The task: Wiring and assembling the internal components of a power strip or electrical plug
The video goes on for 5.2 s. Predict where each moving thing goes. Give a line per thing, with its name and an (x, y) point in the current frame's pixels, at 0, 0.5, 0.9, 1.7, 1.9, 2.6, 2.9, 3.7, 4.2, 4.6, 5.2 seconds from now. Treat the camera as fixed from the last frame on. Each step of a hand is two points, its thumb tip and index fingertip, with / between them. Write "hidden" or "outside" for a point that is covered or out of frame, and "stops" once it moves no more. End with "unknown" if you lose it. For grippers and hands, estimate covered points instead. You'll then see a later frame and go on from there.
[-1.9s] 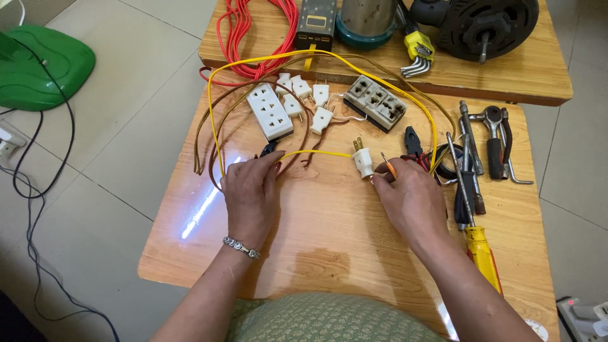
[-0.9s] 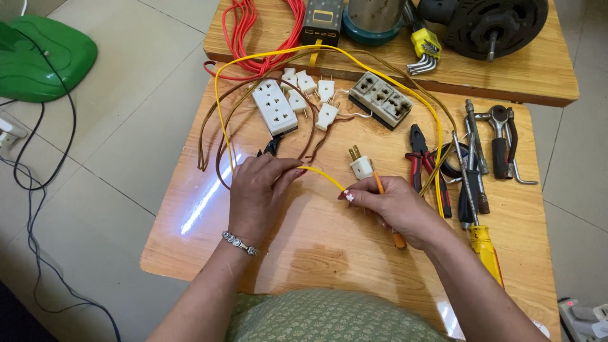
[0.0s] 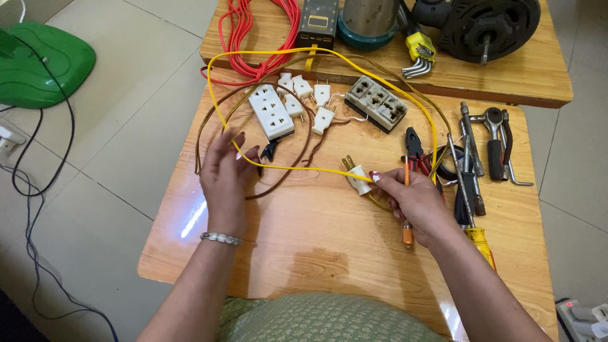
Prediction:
yellow electrical wire: (268, 52) (274, 60) (275, 66) stops
small orange tester screwdriver: (408, 202) (412, 197) (399, 198) (383, 198) (380, 197) (375, 202) (374, 201) (355, 214) (351, 217) (349, 218) (360, 215)
left hand: (233, 150)/(231, 131) (262, 159)/(254, 141) (332, 179)/(336, 164) (334, 186)/(339, 178) (335, 185)/(337, 178) (334, 185)/(334, 182) (326, 182)/(330, 173) (316, 179)/(320, 162) (321, 183)/(327, 166) (321, 184)/(328, 169) (324, 189)/(333, 168)
right hand: (376, 177)/(379, 186) (384, 173)/(388, 171) (369, 180)/(370, 170) (354, 179)/(352, 173) (348, 180)/(346, 172) (350, 180)/(345, 175) (349, 173)/(343, 179) (339, 183)/(336, 172) (335, 187)/(332, 177) (334, 189)/(333, 176) (344, 181)/(340, 181)

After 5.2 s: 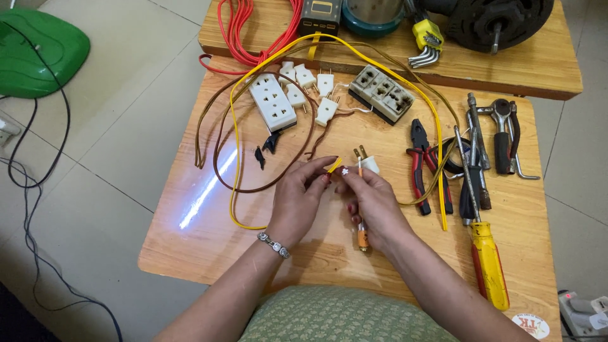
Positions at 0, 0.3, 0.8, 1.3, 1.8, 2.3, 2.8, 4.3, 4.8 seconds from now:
left hand: (325, 180)/(334, 158) (325, 182)/(337, 161) (328, 182)/(339, 164) (328, 184)/(339, 167) (331, 185)/(343, 170) (331, 185)/(343, 169) (333, 185)/(344, 169) (344, 173)/(341, 169) (340, 173)/(339, 173)

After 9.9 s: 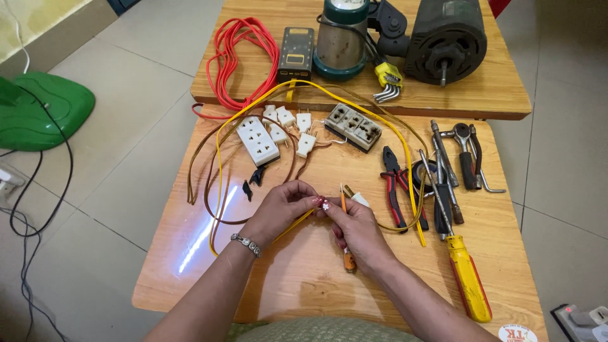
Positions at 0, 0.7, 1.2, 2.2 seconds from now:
left hand: (318, 202)/(316, 197) (324, 201)/(323, 199) (326, 207)/(321, 196) (330, 213)/(325, 201)

